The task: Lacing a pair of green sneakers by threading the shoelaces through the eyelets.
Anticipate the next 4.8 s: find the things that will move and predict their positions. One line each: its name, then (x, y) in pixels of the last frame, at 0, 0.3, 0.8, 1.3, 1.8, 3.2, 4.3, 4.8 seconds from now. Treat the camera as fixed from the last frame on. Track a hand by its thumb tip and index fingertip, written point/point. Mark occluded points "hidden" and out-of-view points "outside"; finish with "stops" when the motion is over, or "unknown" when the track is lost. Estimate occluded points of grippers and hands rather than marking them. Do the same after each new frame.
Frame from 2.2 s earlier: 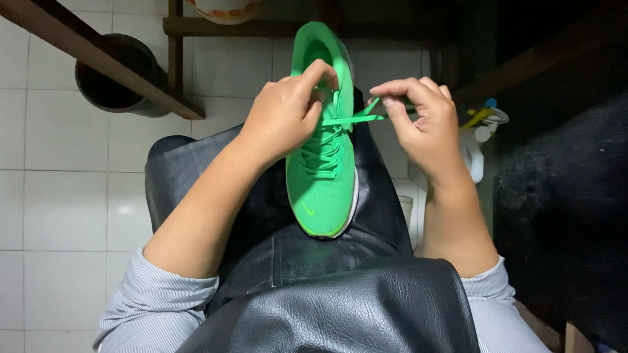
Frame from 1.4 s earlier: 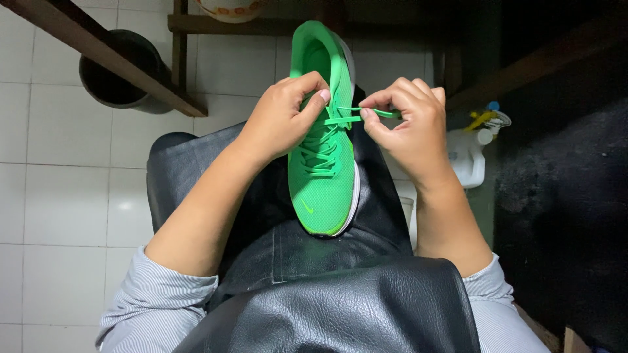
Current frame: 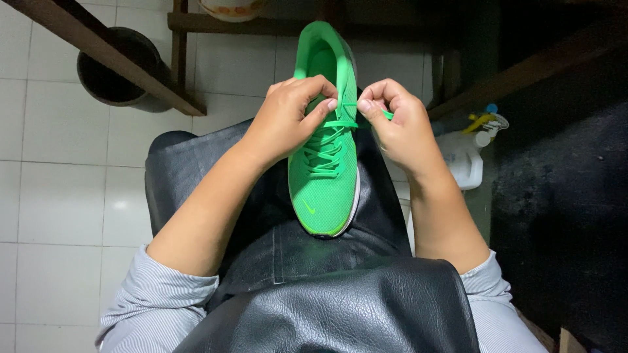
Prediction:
green sneaker: (323, 137) (323, 138) (323, 138) (324, 139) (323, 137) (327, 135) (326, 135) (337, 133)
green shoelace: (330, 135) (329, 136) (328, 138) (330, 139) (332, 135) (325, 126) (340, 129) (343, 133)
left hand: (330, 105)/(332, 101) (331, 105)/(334, 101) (332, 107)/(334, 102) (333, 106)/(334, 100) (343, 105)/(342, 103) (152, 39)/(160, 50) (338, 104)/(328, 102) (324, 135)/(312, 115)
right hand: (361, 100)/(360, 102) (362, 103)/(363, 105) (361, 99)/(364, 102) (350, 101)/(352, 103) (340, 139)/(358, 129) (359, 131)/(366, 121) (423, 120)/(388, 83) (352, 87)/(349, 93)

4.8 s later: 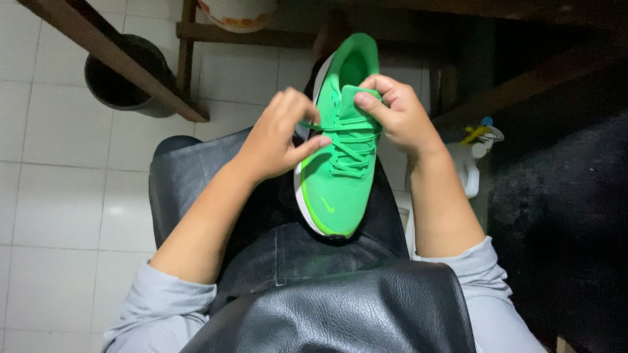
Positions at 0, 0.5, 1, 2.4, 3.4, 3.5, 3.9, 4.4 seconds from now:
green shoelace: (348, 139) (350, 149) (345, 152) (341, 151) stops
left hand: (330, 141)/(318, 121) (321, 146)/(313, 142) (272, 116)/(269, 131) (302, 121)/(304, 117) (322, 121)/(312, 129) (321, 121)/(314, 128) (312, 122)/(302, 133) (318, 121)/(312, 128)
right hand: (357, 96)/(354, 102) (351, 104)/(351, 113) (351, 105)/(351, 114) (346, 102)/(343, 80) (336, 115)/(336, 113) (336, 115)/(337, 114) (331, 121)/(332, 114) (329, 121)/(328, 115)

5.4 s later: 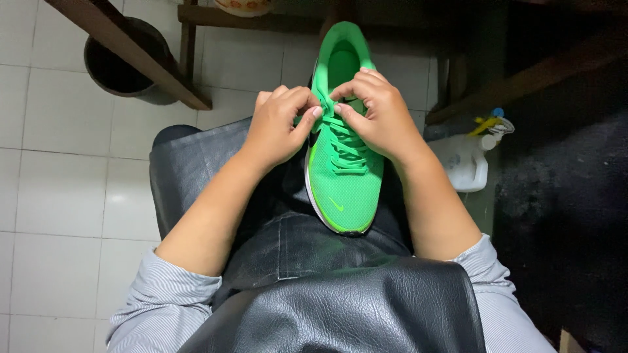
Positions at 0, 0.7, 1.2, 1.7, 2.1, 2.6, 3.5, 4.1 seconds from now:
green shoelace: (343, 137) (345, 136) (345, 137) (354, 140) (351, 135) (357, 122) (350, 134) (354, 134)
left hand: (319, 112)/(314, 116) (330, 113)/(334, 99) (325, 106)/(329, 92) (332, 130)/(323, 125) (319, 115)/(320, 115) (317, 113)/(320, 115) (324, 118)/(323, 116) (344, 101)/(345, 95)
right hand: (334, 107)/(332, 99) (338, 111)/(340, 108) (338, 109)/(341, 108) (348, 106)/(351, 104) (349, 104)/(352, 104) (540, 16)/(546, 20) (368, 90)/(360, 93) (363, 86)/(368, 77)

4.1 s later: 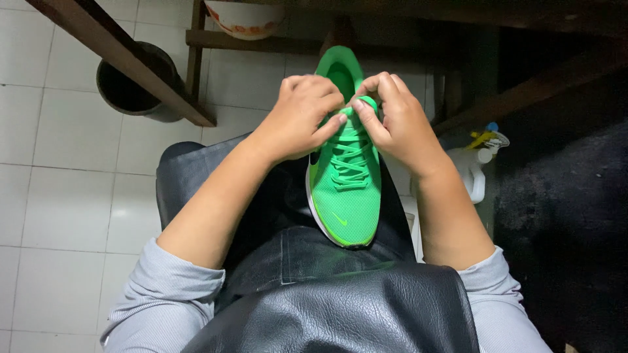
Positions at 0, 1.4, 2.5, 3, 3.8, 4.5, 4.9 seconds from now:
left hand: (339, 118)/(341, 112) (344, 122)/(342, 125) (342, 129)/(350, 99) (347, 117)/(362, 110) (381, 80)/(370, 100) (362, 96)/(377, 83) (366, 96)/(374, 89)
right hand: (357, 104)/(361, 96) (355, 118)/(347, 108) (377, 136)/(388, 115) (373, 143)/(380, 146) (335, 126)/(343, 128) (387, 106)/(382, 118) (382, 86)/(381, 98)

